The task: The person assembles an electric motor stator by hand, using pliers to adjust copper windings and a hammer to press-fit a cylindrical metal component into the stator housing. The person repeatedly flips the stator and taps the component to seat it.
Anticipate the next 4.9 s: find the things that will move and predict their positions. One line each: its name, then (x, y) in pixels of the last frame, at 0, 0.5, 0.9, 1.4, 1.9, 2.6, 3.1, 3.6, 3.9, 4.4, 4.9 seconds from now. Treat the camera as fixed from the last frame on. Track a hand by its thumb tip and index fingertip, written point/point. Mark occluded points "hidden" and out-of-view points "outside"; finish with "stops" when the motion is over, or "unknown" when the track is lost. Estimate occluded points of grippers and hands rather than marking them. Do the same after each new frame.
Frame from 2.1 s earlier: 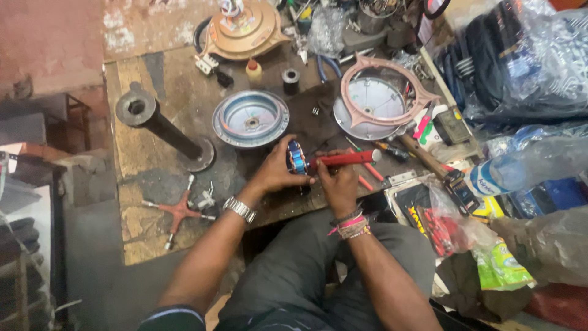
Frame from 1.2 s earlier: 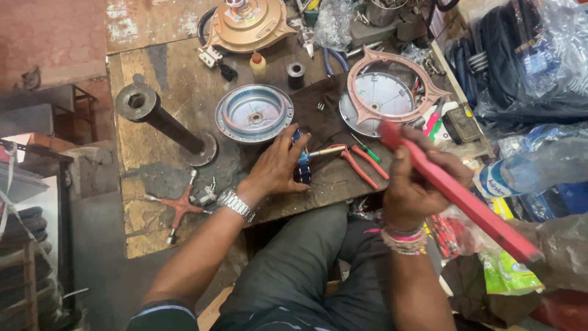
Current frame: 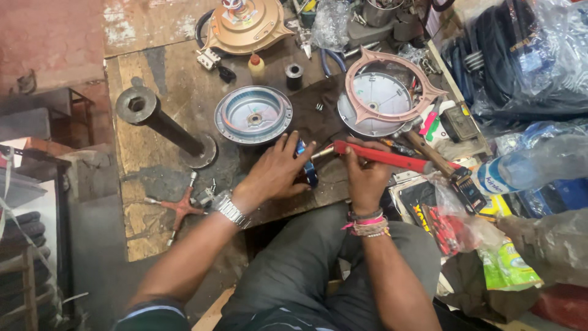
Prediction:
blue stator with copper windings and shaft: (307, 165) (316, 170) (312, 167) (302, 176) (307, 172) (288, 196) (293, 193) (295, 191) (299, 187) (302, 159) (304, 145)
long flat red file: (382, 156) (393, 159) (394, 157) (403, 159) (400, 159) (337, 172) (343, 171) (344, 170) (346, 169) (404, 154) (394, 152)
round pink motor housing with silver-blue interior: (254, 115) (254, 115) (254, 115) (254, 115) (254, 115) (253, 119) (244, 120) (217, 106) stops
left hand: (304, 188)/(312, 142) (319, 179)/(306, 170) (314, 175)/(303, 168) (306, 163)/(289, 169) (300, 167)/(289, 159) (259, 139)/(265, 137) (246, 135)/(250, 131) (244, 130)/(244, 132) (303, 192)/(285, 167) (301, 143)/(290, 122) (310, 129)/(297, 121)
right hand: (348, 148)/(360, 145) (357, 149)/(369, 147) (359, 146)/(373, 144) (364, 146)/(380, 144) (361, 148)/(377, 145) (329, 171)/(321, 171) (334, 167)/(332, 164) (335, 166)/(331, 164) (339, 165)/(336, 160) (388, 146)/(382, 142) (361, 148)/(371, 144)

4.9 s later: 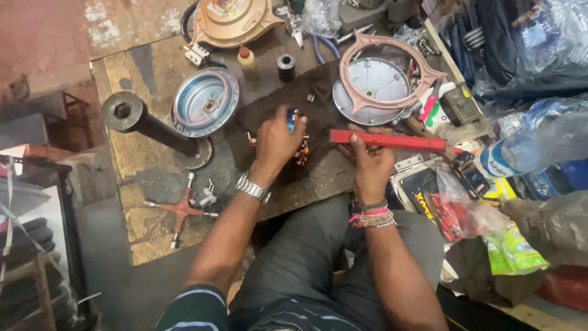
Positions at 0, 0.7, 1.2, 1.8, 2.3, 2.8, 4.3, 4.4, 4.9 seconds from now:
blue stator with copper windings and shaft: (297, 138) (302, 140) (302, 140) (296, 158) (300, 147) (295, 153) stops
long flat red file: (389, 141) (359, 146) (350, 142) (367, 146) (352, 148) (339, 147) stops
left hand: (302, 121)/(289, 114) (305, 125)/(298, 115) (306, 128)/(299, 115) (304, 128)/(285, 102) (305, 128)/(298, 112) (297, 131)/(293, 116) (299, 131)/(294, 114) stops
right hand: (355, 139)/(365, 134) (326, 143)/(338, 135) (318, 145)/(326, 136) (334, 142)/(347, 134) (323, 146)/(334, 137) (309, 150)/(317, 141) (315, 148)/(322, 142) stops

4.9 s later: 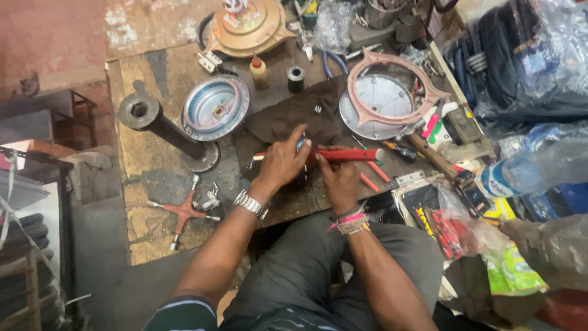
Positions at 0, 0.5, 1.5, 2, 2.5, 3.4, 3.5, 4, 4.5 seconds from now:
long flat red file: (349, 155) (356, 159) (352, 155) (349, 159) (338, 159) (381, 160) (387, 160) (398, 158) (402, 167)
left hand: (309, 141)/(304, 123) (309, 139)/(303, 127) (309, 125)/(302, 117) (302, 133)/(298, 124) (300, 134)/(297, 126) (298, 135)/(294, 126) (299, 135)/(295, 126) (298, 134)/(294, 125) (302, 140)/(299, 128)
right hand: (319, 156)/(329, 149) (327, 155)/(338, 147) (325, 151)/(336, 145) (322, 155)/(331, 148) (313, 160)/(324, 151) (356, 149)/(361, 146) (371, 151)/(364, 151) (380, 153)/(375, 151) (307, 163)/(305, 155)

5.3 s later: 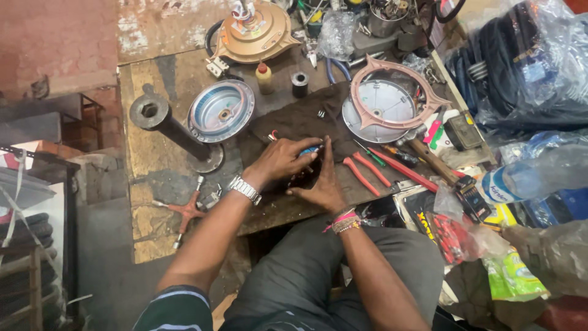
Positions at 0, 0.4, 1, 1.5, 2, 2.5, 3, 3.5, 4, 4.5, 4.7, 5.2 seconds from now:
blue stator with copper windings and shaft: (306, 164) (309, 159) (357, 163) (352, 169) (351, 166) (355, 166) (353, 167) (351, 169) (352, 169) (349, 170) (349, 171) (343, 172)
left hand: (315, 155)/(319, 138) (317, 155)/(320, 132) (309, 148)/(311, 141) (324, 111)/(331, 116) (328, 106)/(322, 89) (314, 106)/(307, 96) (323, 115)/(334, 122) (316, 107)/(323, 118) (309, 122)/(324, 107) (312, 108)/(317, 103) (309, 105)/(312, 102) (300, 109)/(303, 108)
right hand: (289, 192)/(332, 137) (288, 186)/(331, 140) (392, 164)/(363, 144) (358, 179)/(374, 148) (350, 179)/(379, 145) (339, 184)/(386, 144) (339, 187)/(386, 147) (334, 186)/(382, 149) (364, 178)/(366, 152) (362, 179)/(364, 154) (364, 177)/(363, 154) (355, 178)/(356, 157)

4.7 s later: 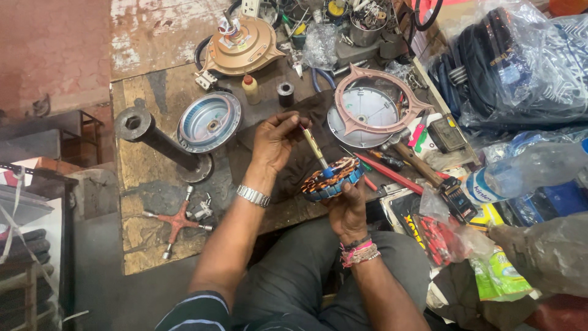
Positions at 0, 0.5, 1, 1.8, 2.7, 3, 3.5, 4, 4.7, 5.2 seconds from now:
round pink motor housing with silver-blue interior: (209, 122) (209, 122) (209, 122) (261, 118) (285, 135) (285, 137) (293, 143) (293, 142) (303, 147) (308, 153)
left hand: (292, 118)/(295, 115) (285, 122)/(288, 121) (214, 136)/(229, 146) (258, 145)/(251, 135) (277, 160)/(267, 145) (276, 162)/(267, 148) (284, 168)/(273, 151) (285, 166)/(274, 150) (287, 175)/(274, 149) (292, 179)/(280, 151)
right hand: (346, 184)/(346, 163) (337, 186)/(340, 166) (340, 184)/(342, 163) (334, 191)/(361, 154) (329, 184)/(346, 160) (329, 183)/(347, 160) (324, 185)/(352, 156) (312, 193)/(357, 156) stops

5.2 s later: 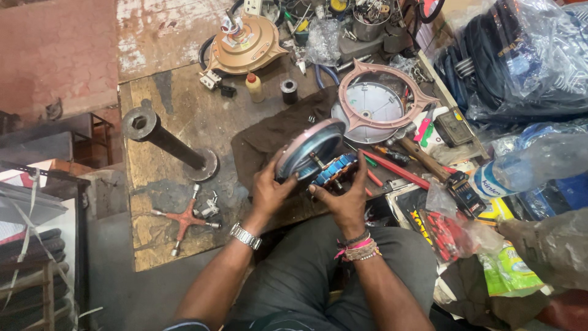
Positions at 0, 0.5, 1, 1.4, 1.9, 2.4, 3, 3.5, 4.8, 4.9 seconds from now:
blue stator with copper windings and shaft: (334, 172) (336, 175) (338, 182) (344, 184) hidden hidden hidden hidden hidden hidden
round pink motor housing with silver-blue interior: (310, 150) (327, 159) (320, 164) (316, 168) (302, 177) (300, 187) (306, 177) (305, 170) stops
red-handled pliers: (373, 178) (373, 178) (373, 178) (373, 178) (373, 178) (373, 178) (373, 178) (373, 178) (348, 171) (346, 170)
left hand: (295, 176)/(283, 148) (304, 183)/(309, 145) (262, 160)/(256, 150) (275, 168)/(308, 168) (271, 183)/(276, 168) (278, 184)/(285, 178) (285, 176)/(289, 169) (285, 167)/(284, 161) unknown
right hand: (312, 189)/(360, 152) (343, 175)/(343, 160) (342, 185)/(341, 157) (331, 206)/(352, 151) (346, 177)/(328, 164) (322, 181)/(318, 176) (327, 172)/(331, 168) (329, 169)/(347, 159) (350, 169)/(361, 157) (352, 167)/(362, 156)

